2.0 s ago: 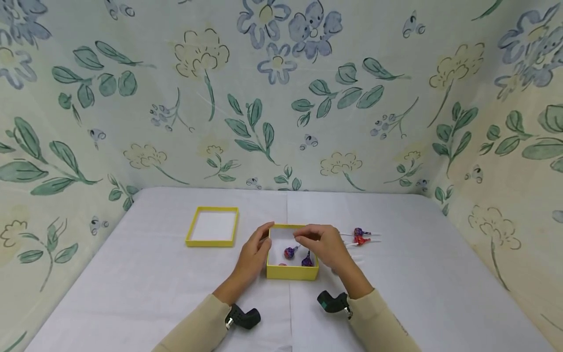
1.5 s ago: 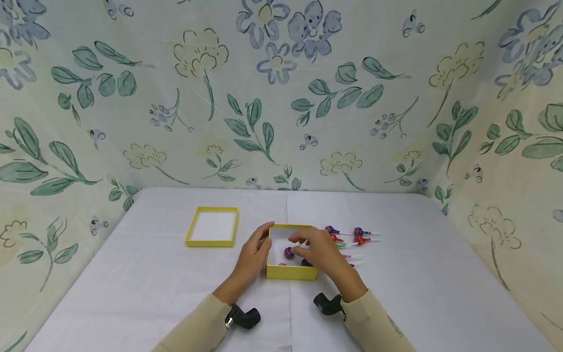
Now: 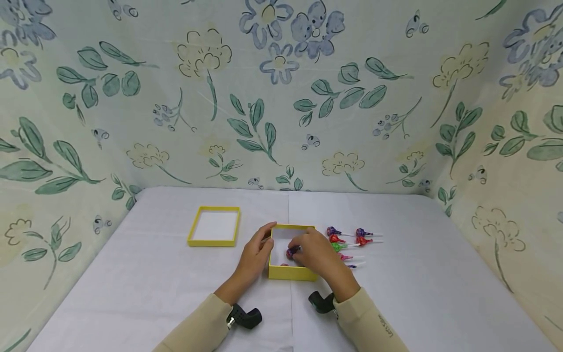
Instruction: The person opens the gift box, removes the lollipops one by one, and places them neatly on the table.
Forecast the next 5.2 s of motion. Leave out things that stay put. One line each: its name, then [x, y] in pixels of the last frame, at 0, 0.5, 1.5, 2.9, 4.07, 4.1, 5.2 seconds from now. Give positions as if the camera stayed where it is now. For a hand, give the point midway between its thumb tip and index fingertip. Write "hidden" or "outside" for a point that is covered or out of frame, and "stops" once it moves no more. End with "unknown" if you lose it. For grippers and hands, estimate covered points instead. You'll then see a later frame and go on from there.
purple and red wrapped lollipop: [292, 252] [293, 253] [292, 251] [310, 236] [349, 229] [350, 229] [362, 238]
right hand: [295, 254] [295, 255] [293, 253] [312, 239] [353, 230] [353, 230] [364, 239]

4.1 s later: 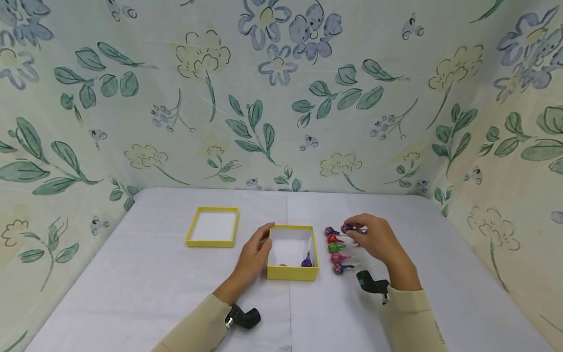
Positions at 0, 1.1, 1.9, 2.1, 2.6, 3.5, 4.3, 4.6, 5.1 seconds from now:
purple and red wrapped lollipop: [347, 229] [360, 237] [363, 245] stops
right hand: [351, 230] [362, 239] [367, 247] [367, 248] [369, 249] [371, 248] [370, 246] [367, 244] [359, 239]

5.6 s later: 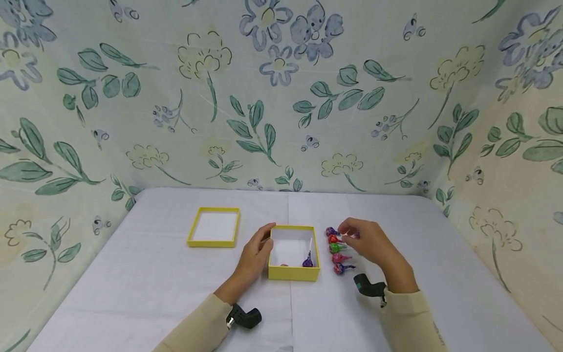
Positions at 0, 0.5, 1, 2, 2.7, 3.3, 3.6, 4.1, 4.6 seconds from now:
dark purple wrapped lollipop: [308, 261] [308, 261] [308, 261] [308, 261] [307, 260] [307, 256] [304, 255] [300, 252] [295, 250]
right hand: [344, 237] [327, 239] [316, 243] [304, 256] [306, 266] [307, 268] [303, 266] [297, 262] [294, 257]

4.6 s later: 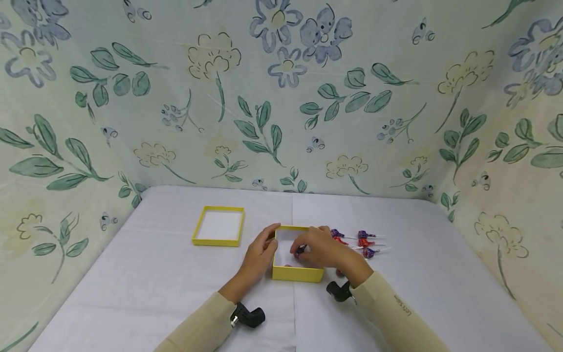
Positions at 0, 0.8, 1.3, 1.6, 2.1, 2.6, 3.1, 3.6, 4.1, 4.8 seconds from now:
dark purple wrapped lollipop: [300, 250] [304, 242] [322, 243] [332, 243] [353, 246] [367, 249] [375, 250] [377, 252] [375, 256] [375, 260]
right hand: [299, 258] [303, 249] [320, 249] [330, 250] [350, 251] [367, 252] [377, 252] [377, 255] [376, 259] [375, 260]

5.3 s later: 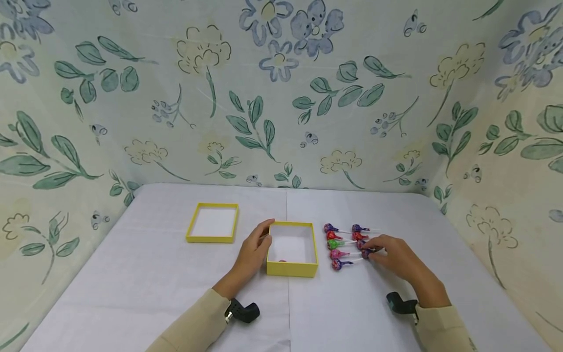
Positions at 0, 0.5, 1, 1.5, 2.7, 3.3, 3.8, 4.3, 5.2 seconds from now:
right hand: [371, 254] [371, 253] [362, 251] [344, 246] [295, 264] [299, 268] [300, 267] [298, 267] [289, 265]

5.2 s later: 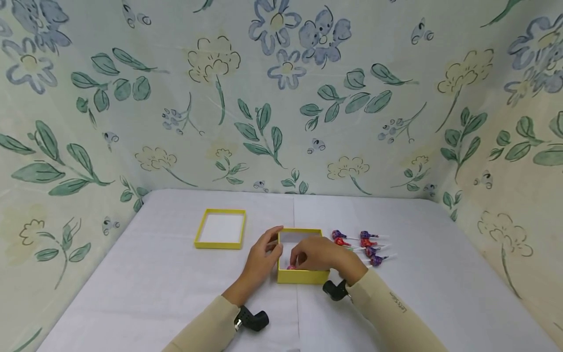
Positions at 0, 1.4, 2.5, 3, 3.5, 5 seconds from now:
pink wrapped lollipop: [292, 267] [309, 249] [356, 254] [374, 256] [375, 259] [374, 268]
right hand: [298, 271] [314, 253] [361, 257] [379, 257] [380, 261] [380, 268]

